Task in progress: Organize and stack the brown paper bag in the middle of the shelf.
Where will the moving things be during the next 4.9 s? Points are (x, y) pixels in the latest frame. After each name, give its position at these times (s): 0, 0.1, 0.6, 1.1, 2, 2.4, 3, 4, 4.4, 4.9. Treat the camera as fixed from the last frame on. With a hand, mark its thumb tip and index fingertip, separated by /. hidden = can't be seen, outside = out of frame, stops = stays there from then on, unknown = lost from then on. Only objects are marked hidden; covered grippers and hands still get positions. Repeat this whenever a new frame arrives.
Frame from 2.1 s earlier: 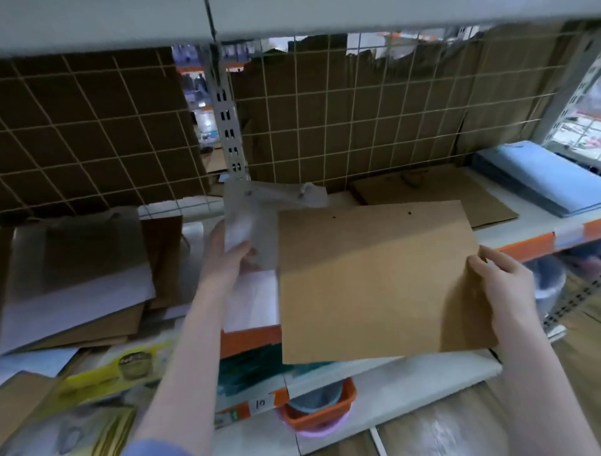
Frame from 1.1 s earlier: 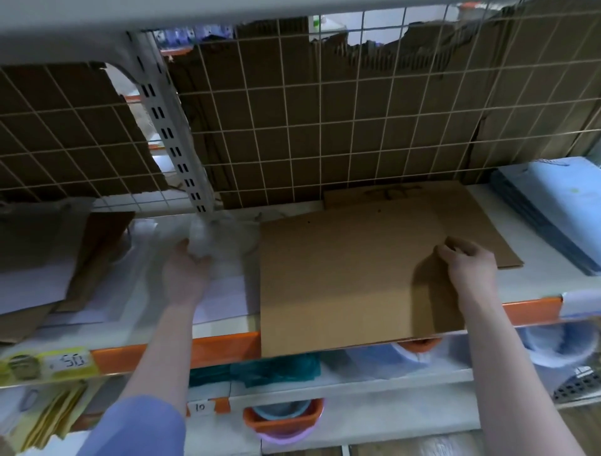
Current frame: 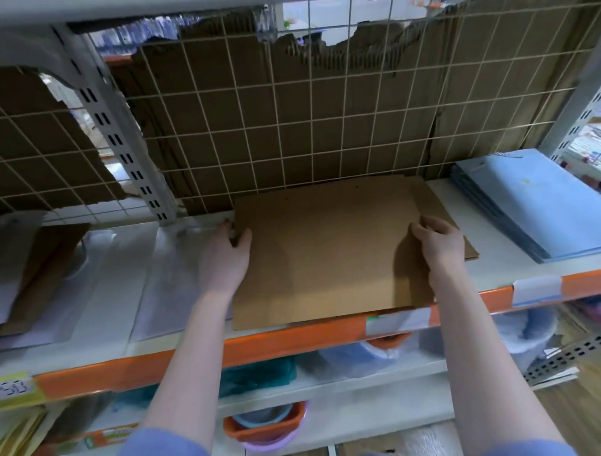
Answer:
brown paper bag: (331, 252) (343, 244) (385, 229) (372, 233) (369, 222) stops
translucent white bag: (13, 259) (13, 259) (13, 259) (13, 259) (13, 259) (13, 259) (13, 259) (13, 259) (12, 279) outside
left hand: (247, 224)/(239, 220) (270, 220)/(261, 217) (338, 218)/(311, 197) (319, 222)/(296, 215) (314, 237)/(294, 221) (232, 296)/(207, 276) outside outside outside outside
right hand: (414, 222)/(420, 214) (428, 214)/(433, 205) (467, 204)/(467, 193) (445, 210)/(447, 204) (427, 218)/(430, 218) (336, 253)/(338, 243) (76, 323)/(98, 297) outside/(41, 273) outside/(40, 286) outside

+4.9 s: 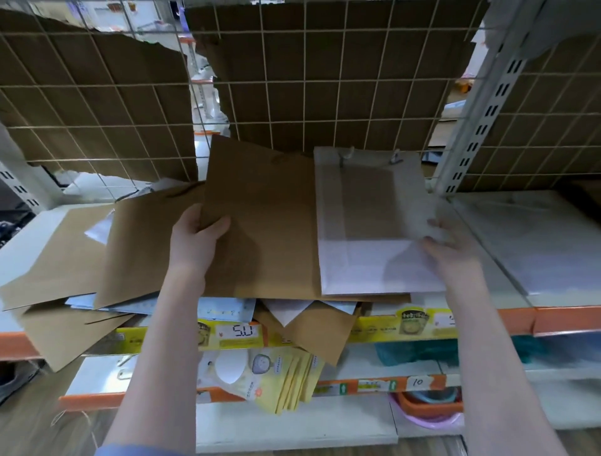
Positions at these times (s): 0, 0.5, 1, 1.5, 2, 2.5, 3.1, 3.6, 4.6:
brown paper bag: (291, 226) (362, 232) (447, 240) (464, 226) (487, 226) (482, 205) (488, 208) (498, 215) outside
translucent white bag: (376, 221) (505, 226) outside outside outside (582, 252) (534, 276) (549, 240) (549, 240)
left hand: (229, 216)/(225, 203) (309, 220)/(289, 203) (390, 243)/(399, 248) (404, 231)/(381, 217) (445, 228)/(409, 222) (432, 214)/(416, 205) (441, 210)/(430, 202) (453, 209)/(436, 202) outside
right hand: (426, 239)/(427, 220) (570, 242)/(574, 218) outside outside outside outside (596, 257)/(583, 233) outside outside

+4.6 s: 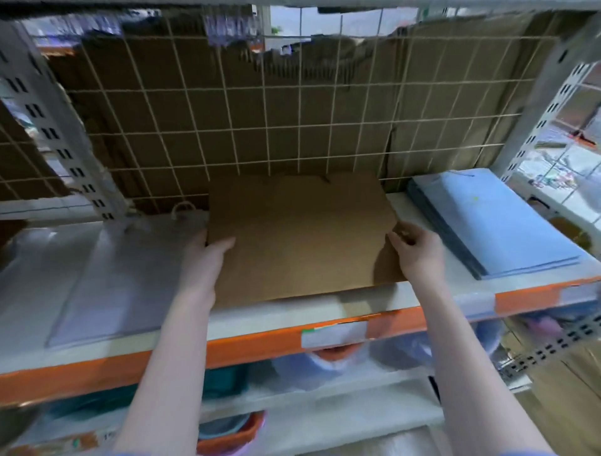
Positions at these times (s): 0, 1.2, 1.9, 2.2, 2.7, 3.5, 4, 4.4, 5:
brown paper bag: (302, 237) (314, 244) (385, 223) stops
left hand: (234, 234)/(220, 215) (274, 237)/(254, 222) (175, 292)/(166, 272) outside outside outside outside outside outside
right hand: (393, 231)/(395, 224) (403, 231)/(404, 229) (294, 286)/(303, 273) (147, 342)/(160, 315) outside outside outside outside outside

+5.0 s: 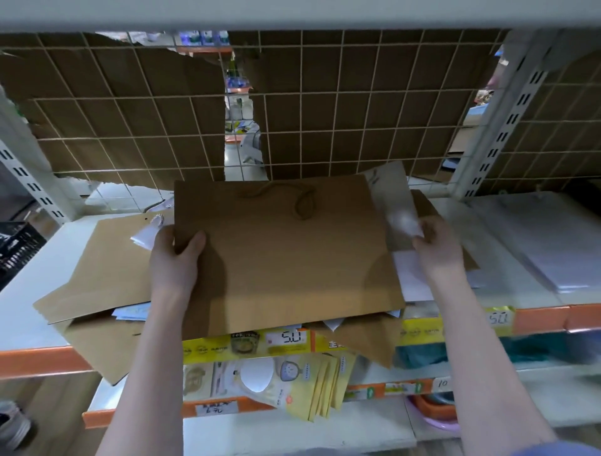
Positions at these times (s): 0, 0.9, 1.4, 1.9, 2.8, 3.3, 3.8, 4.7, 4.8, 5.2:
brown paper bag: (284, 254) (467, 277) (494, 253) (490, 247) (574, 253) outside outside outside stops
translucent white bag: (399, 230) outside outside (600, 236) (565, 238) (546, 239) stops
left hand: (201, 231)/(192, 231) (430, 256)/(410, 257) (464, 223)/(437, 217) (460, 217)/(433, 211) (544, 208)/(509, 197) outside outside outside outside outside/(578, 250)
right hand: (419, 236)/(419, 221) outside outside outside outside outside outside outside outside outside

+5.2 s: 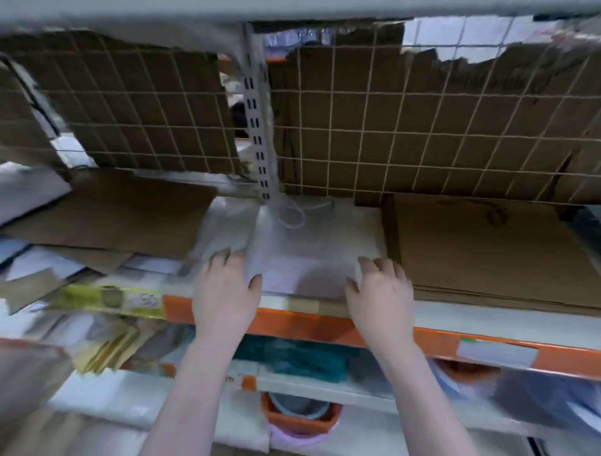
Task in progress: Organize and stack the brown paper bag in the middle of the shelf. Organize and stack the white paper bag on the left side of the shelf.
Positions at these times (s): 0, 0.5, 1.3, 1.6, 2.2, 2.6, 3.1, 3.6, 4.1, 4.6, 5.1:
brown paper bag: (141, 216) (141, 216) (141, 216) (141, 216) (141, 216) (141, 216) (156, 223) (155, 228) (172, 223) (203, 272) (354, 272)
translucent white bag: (28, 191) (28, 191) (28, 191) (25, 199) (53, 209) (77, 211) (89, 216) (85, 212) (77, 220) (81, 251) (207, 242)
left hand: (255, 276)/(241, 251) (24, 268)/(10, 252) (22, 214)/(31, 199) (10, 204)/(32, 191) (7, 234)/(31, 229) (36, 219)/(8, 207) (31, 216)/(15, 201) (10, 201)/(2, 193) outside outside (139, 226)/(131, 199)
right hand: (351, 288)/(359, 273) (141, 248)/(166, 233) (111, 219)/(134, 208) (110, 221)/(133, 209) (128, 216)/(144, 207) (135, 227)/(185, 218) (151, 224)/(192, 215) (186, 210)/(190, 198) (206, 208)/(219, 191) (245, 263)/(272, 240) (448, 263)/(462, 237)

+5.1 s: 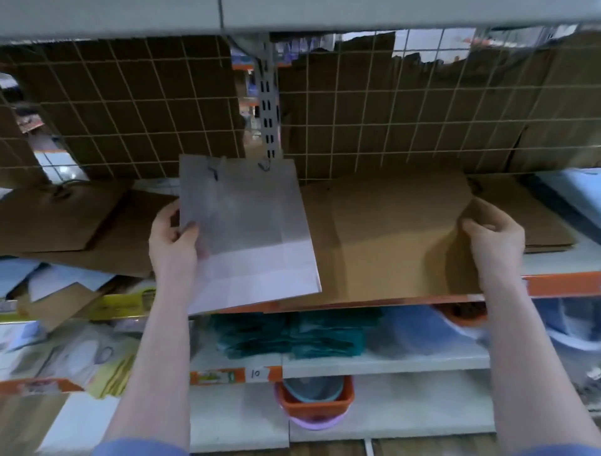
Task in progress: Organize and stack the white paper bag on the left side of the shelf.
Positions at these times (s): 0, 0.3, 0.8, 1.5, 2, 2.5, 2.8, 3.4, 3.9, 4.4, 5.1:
brown paper bag: (385, 240) (455, 219) (461, 218) (446, 216) (449, 217) (468, 211) (456, 219) (452, 222) (449, 217) (449, 217) hidden
translucent white bag: (246, 233) (285, 233) (306, 231) (314, 235) stops
left hand: (192, 221)/(179, 197) (255, 217)/(238, 200) (282, 217)/(270, 203) (297, 218)/(285, 209) (366, 190)/(355, 180) (433, 197)/(412, 188) (424, 208)/(402, 199) (424, 204)/(404, 195) (414, 228)/(396, 210) (235, 301)/(211, 282) (23, 269)/(2, 259)
right hand: (466, 217)/(471, 197) (543, 200)/(544, 181) (544, 197)/(547, 183) (526, 198)/(530, 186) (534, 198)/(538, 186) (548, 187)/(541, 175) (543, 198)/(539, 188) (539, 205)/(536, 200) (480, 226)/(482, 215) (340, 260)/(343, 243) (159, 235)/(173, 221)

